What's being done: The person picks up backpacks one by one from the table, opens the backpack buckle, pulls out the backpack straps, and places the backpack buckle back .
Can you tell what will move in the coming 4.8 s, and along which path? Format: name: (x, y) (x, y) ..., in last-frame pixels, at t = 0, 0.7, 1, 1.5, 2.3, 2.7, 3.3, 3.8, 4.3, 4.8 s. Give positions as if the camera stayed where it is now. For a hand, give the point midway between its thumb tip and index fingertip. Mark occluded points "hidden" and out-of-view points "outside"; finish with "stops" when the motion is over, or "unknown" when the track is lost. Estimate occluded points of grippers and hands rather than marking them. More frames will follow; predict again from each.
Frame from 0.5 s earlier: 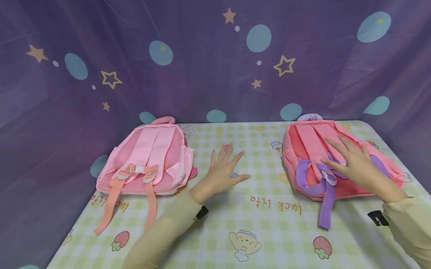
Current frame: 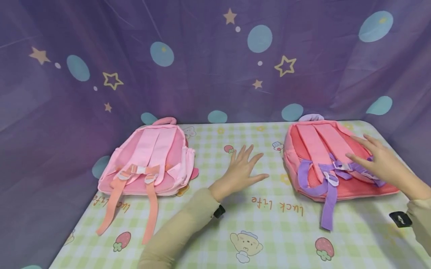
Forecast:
coral backpack with purple straps: (339, 158) (339, 158) (339, 159) (338, 159) (331, 160) (322, 161) (305, 163) (290, 163) (274, 163) (261, 163)
left hand: (260, 165) (287, 170) (295, 175) (306, 181) (297, 183) (288, 182) (269, 181) (252, 181) (236, 182) (223, 182)
right hand: (344, 144) (361, 150) (366, 155) (369, 161) (360, 166) (352, 166) (337, 169) (322, 172) (307, 174) (293, 175)

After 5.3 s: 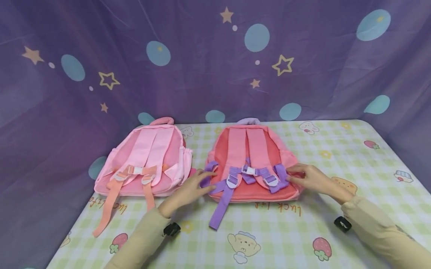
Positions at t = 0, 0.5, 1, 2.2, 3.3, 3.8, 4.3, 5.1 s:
left hand: (212, 180) (210, 176) (228, 170) (240, 168) (240, 168) (240, 166) stops
right hand: (281, 175) (282, 170) (268, 162) (246, 170) (245, 171) (245, 168) (245, 168) (245, 165)

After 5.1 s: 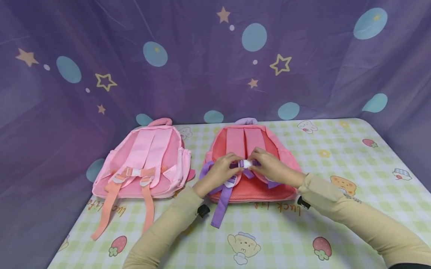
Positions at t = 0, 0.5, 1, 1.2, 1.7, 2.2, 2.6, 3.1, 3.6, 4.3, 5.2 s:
white pronged buckle: (244, 164) (242, 164) (238, 163) (237, 162) (234, 159) (232, 158) (232, 158) stops
left hand: (239, 164) (237, 165) (234, 164) (232, 163) (229, 161) stops
right hand: (243, 165) (246, 165) (248, 165) (249, 166) (249, 171) (249, 174) (250, 172) (246, 162) (242, 162) (242, 162) (239, 160)

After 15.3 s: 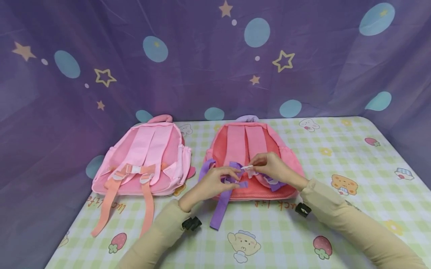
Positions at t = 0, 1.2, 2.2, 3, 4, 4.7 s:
white pronged buckle: (246, 167) (250, 170) (249, 174) (253, 176) (254, 179) (255, 180)
left hand: (235, 184) (236, 167) (238, 164) (242, 172) (242, 169) (239, 167)
right hand: (245, 167) (247, 168) (247, 173) (250, 175) (252, 176) (253, 178)

